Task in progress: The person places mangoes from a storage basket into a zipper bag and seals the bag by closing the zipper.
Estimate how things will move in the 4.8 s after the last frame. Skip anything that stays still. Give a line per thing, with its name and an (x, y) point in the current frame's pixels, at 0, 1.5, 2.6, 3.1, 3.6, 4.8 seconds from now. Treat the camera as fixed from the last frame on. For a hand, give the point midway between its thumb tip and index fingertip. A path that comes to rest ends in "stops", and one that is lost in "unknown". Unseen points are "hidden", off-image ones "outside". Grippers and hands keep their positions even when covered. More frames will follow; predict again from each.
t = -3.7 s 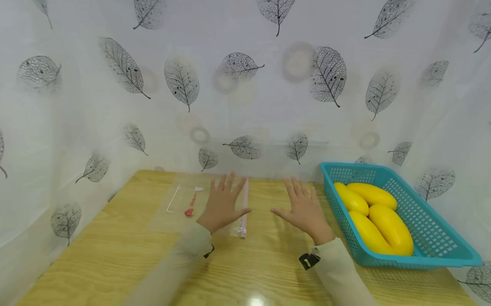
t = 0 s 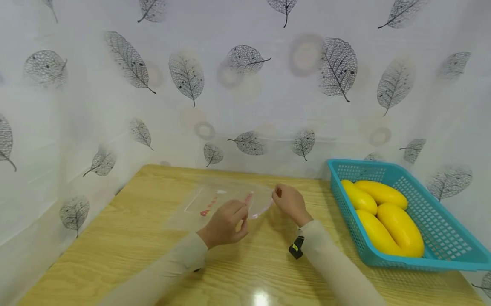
clear zipper bag: (219, 207) (230, 212) (231, 209) (233, 209) (237, 201) (245, 169)
left hand: (243, 221) (249, 224) (251, 218) (250, 210) (243, 193) (225, 141)
right hand: (273, 196) (270, 216) (271, 212) (269, 200) (266, 207) (281, 162)

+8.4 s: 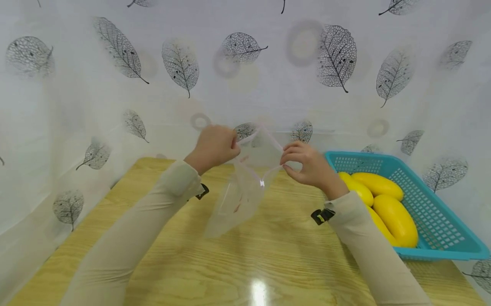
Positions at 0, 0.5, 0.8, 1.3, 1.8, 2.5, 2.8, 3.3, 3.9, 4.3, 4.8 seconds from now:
clear zipper bag: (245, 188) (239, 195) (239, 198) (239, 201) (236, 204) stops
left hand: (230, 149) (234, 166) (232, 165) (237, 171) (235, 172) (236, 172) (237, 172) (238, 172) (240, 173) stops
right hand: (283, 167) (276, 183) (277, 185) (278, 189) (276, 190) (273, 187) (285, 170) (312, 151) (347, 156) (355, 168) (354, 176)

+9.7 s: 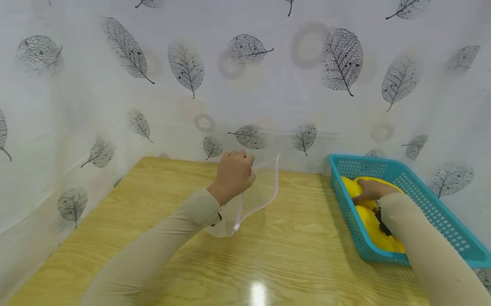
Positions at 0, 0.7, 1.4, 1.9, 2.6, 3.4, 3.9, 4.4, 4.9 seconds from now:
yellow mango: (359, 191) (359, 191) (364, 184) (365, 175) (350, 166) (319, 166) (306, 170) (293, 176) (287, 184)
right hand: (354, 192) (355, 189) (363, 184) (368, 173) (351, 166) (323, 168) (311, 171) (299, 177) (289, 177)

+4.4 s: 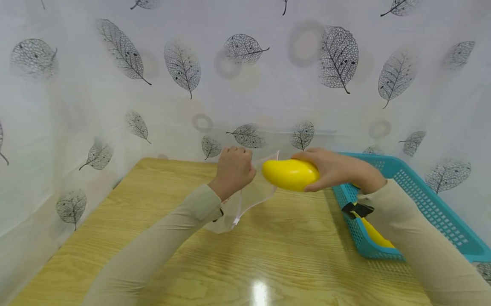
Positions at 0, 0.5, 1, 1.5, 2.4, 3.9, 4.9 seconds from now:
clear zipper bag: (238, 196) (241, 198) (242, 201) (238, 197) (236, 197) (238, 174) (235, 200)
yellow mango: (291, 174) (284, 183) (262, 208) (256, 201) (251, 201) (217, 205) (207, 221)
left hand: (246, 166) (247, 165) (250, 163) (243, 159) (241, 159) (232, 131) (246, 162)
right hand: (296, 175) (287, 176) (277, 177) (285, 191) (283, 199) (282, 160) (318, 173)

